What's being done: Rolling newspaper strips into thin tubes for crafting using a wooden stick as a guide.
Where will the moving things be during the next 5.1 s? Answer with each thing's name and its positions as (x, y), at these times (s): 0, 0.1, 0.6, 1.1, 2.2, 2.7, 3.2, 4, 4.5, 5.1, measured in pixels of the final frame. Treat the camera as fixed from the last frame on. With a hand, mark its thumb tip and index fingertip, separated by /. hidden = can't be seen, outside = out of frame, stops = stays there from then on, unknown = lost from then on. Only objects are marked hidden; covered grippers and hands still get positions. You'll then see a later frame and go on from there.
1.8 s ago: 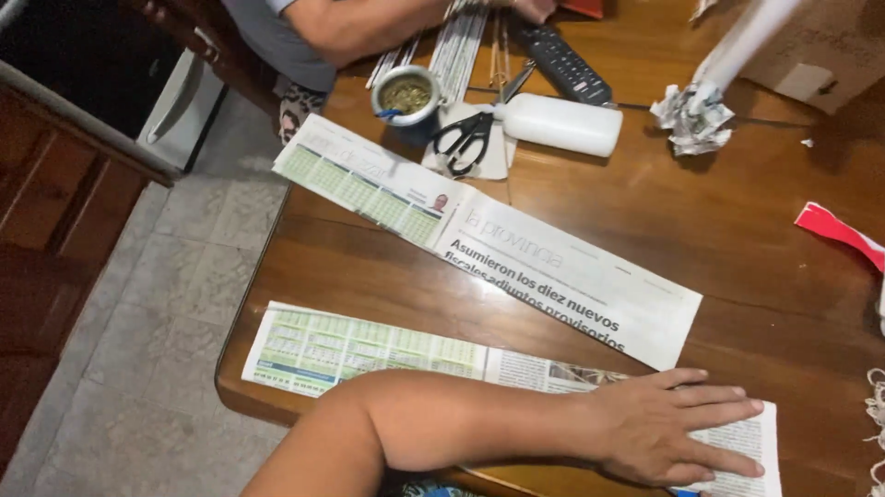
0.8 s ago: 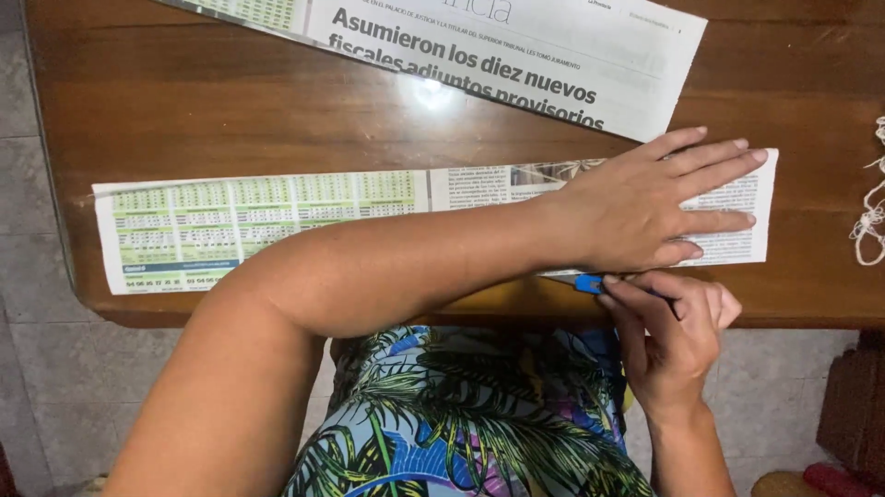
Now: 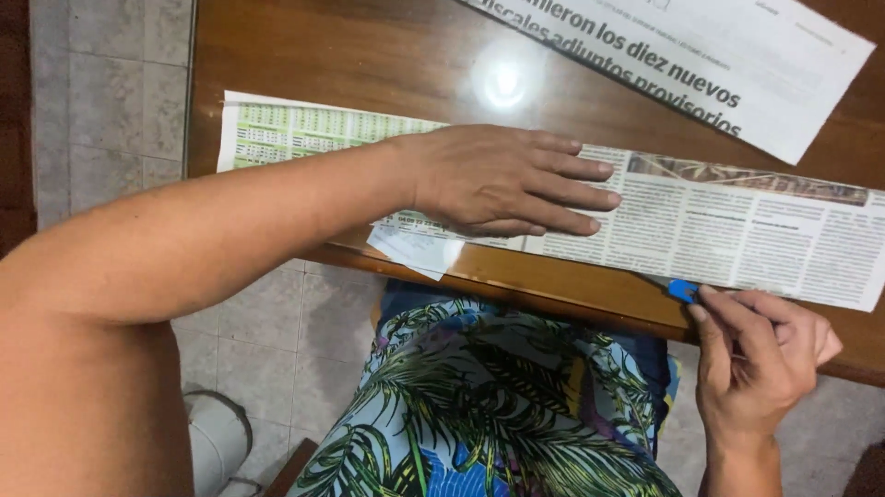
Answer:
blue utility knife: (698, 294) (689, 291) (585, 271) (559, 269) (506, 258) (432, 242) (375, 238) outside outside outside
newspaper strip with green tables and San Luis headline: (553, 221) (548, 227) (537, 205) (610, 200) (560, 213) (537, 216) (546, 218) (514, 99) (585, 18) (549, 118)
left hand: (541, 239)/(600, 229) (542, 237)/(600, 228) (545, 238)/(601, 233) (614, 259)/(663, 248) (428, 235)/(476, 228) (412, 244)/(474, 231) (427, 236)/(481, 233) (315, 101)/outside (289, 22)/outside (243, 178)/(278, 169)
right hand: (694, 300)/(707, 291) (680, 294)/(695, 286) (565, 276)/(579, 264) (537, 276)/(543, 264) (458, 270)/(460, 251) (367, 251)/(361, 238) (309, 249)/(298, 237) outside outside outside

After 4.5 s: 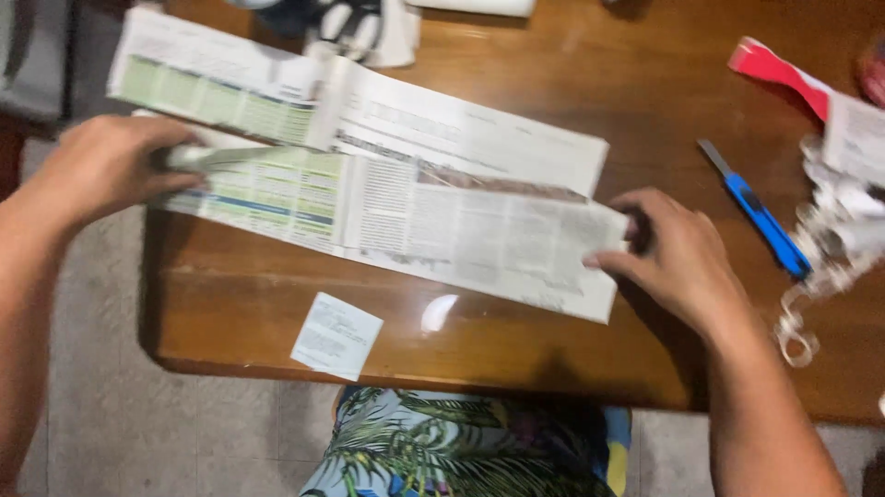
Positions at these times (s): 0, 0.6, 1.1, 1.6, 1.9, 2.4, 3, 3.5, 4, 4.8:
newspaper strip with green tables and San Luis headline: (380, 204) (312, 281) (307, 303) (250, 329) (237, 326) (232, 324) (264, 292) (273, 308) (262, 315) (263, 316)
thin wooden stick: hidden hidden hidden hidden hidden hidden hidden (500, 400) (496, 390) (479, 388)
left hand: (193, 187)/(192, 142) (123, 299)/(154, 292) (175, 354)/(187, 316) (308, 385)/(315, 344) (294, 393)/(292, 350) (274, 392)/(267, 350) (312, 367)/(307, 342) (435, 410)/(427, 392) (435, 384)/(434, 387) (424, 373)/(438, 387)
right hand: (588, 262)/(614, 213) (634, 288)/(616, 282) (560, 315)/(548, 288) (520, 243)/(529, 226) (396, 49)/(420, 62) (421, 9)/(429, 1) (584, 312)/(581, 303) (525, 404)/(512, 405) (496, 404)/(508, 392) (494, 385)/(503, 386)

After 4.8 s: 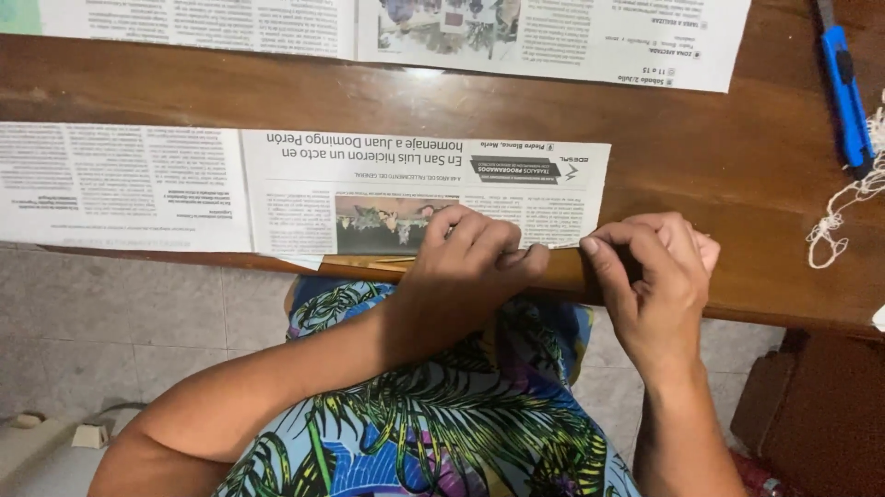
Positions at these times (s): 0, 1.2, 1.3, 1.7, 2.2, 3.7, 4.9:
thin wooden stick: (578, 246) (591, 243) (591, 242) (590, 240) (588, 238) (597, 228) (591, 217)
left hand: (504, 237)/(531, 250) (517, 241)/(537, 256) (526, 244)/(535, 253) (500, 253)/(516, 260) (507, 260)/(524, 257) (494, 229)/(496, 170) (481, 223)/(464, 158)
right hand: (589, 240)/(597, 241) (556, 256)/(562, 251) (554, 253)/(564, 248) (555, 247)/(561, 239) (552, 235)/(572, 243) (519, 265)/(530, 239) (481, 275)/(501, 232)

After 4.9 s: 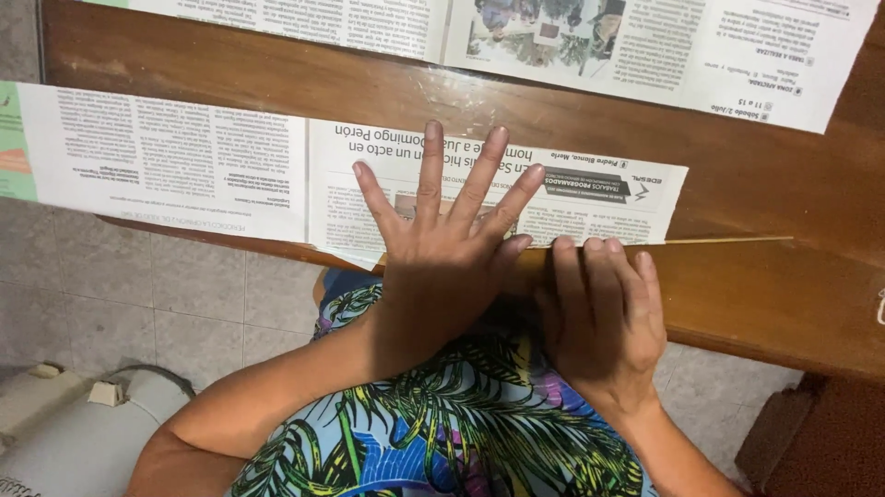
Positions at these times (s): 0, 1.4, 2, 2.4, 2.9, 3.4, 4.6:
newspaper strip with green tables and San Luis headline: (310, 181) (307, 183) (293, 177) (288, 172) (294, 169) (296, 164) (91, 109)
thin wooden stick: (668, 243) (660, 215) (655, 195) (644, 187) (644, 174) (646, 159) (587, 228)
left hand: (541, 234)/(541, 167) (465, 202)/(436, 133) (365, 184)/(341, 109) (322, 174)/(291, 99) (305, 169)/(273, 97) (298, 164)/(261, 89) (291, 175)/(284, 152)
right hand: (540, 290)/(564, 247) (506, 268)/(532, 215) (487, 255)/(514, 198) (468, 259)/(496, 188) (456, 252)/(488, 179) (458, 242)/(471, 179) (385, 166)/(379, 148)

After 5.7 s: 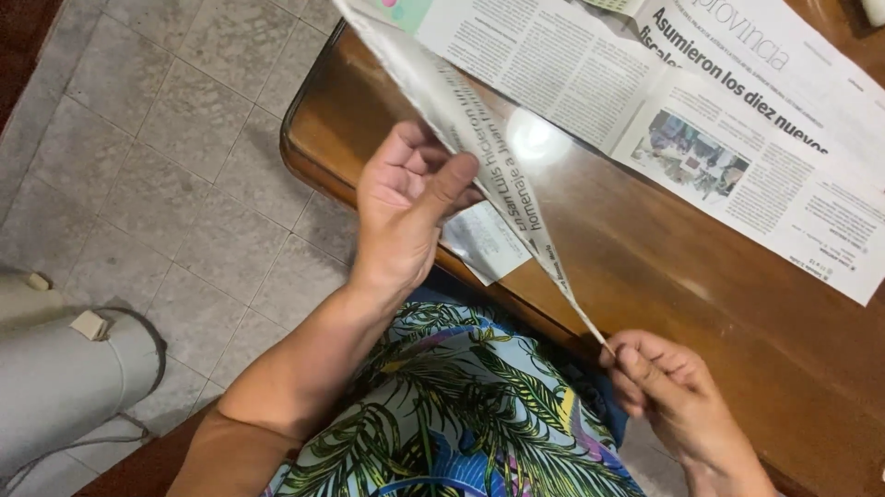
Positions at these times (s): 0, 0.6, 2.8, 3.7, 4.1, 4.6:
newspaper strip with green tables and San Luis headline: (463, 131) (415, 161) (483, 178) (510, 184) (511, 187) (508, 194)
thin wooden stick: (629, 370) (723, 338) hidden (822, 394) (812, 390) (804, 383)
left hand: (469, 167)/(452, 138) (492, 226)/(491, 227) (493, 213)/(500, 228) (497, 220)/(496, 182) (506, 224)/(498, 179) (506, 218)/(492, 174)
right hand: (626, 356)/(602, 365) (780, 366)/(787, 352) unknown

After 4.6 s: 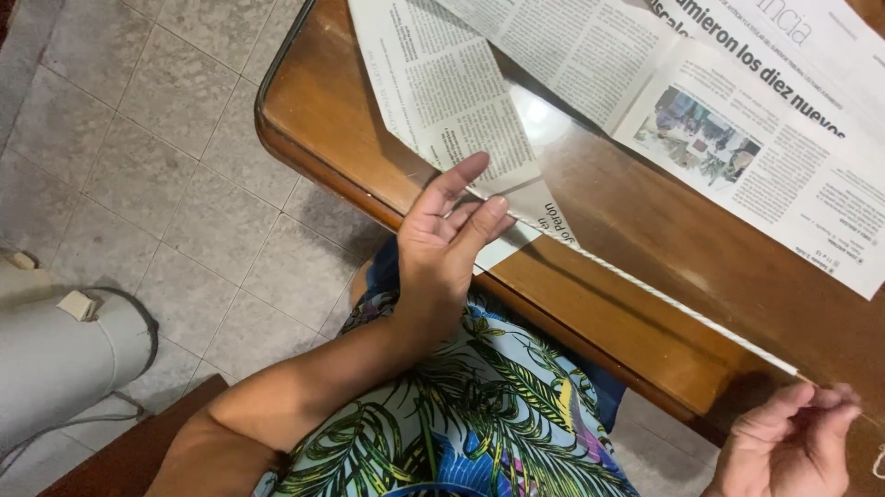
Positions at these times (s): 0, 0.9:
newspaper strip with green tables and San Luis headline: (505, 179) (480, 162)
left hand: (501, 209)/(487, 160) (481, 189)/(443, 152)
right hand: (850, 412)/(851, 396) (847, 429)/(873, 416)

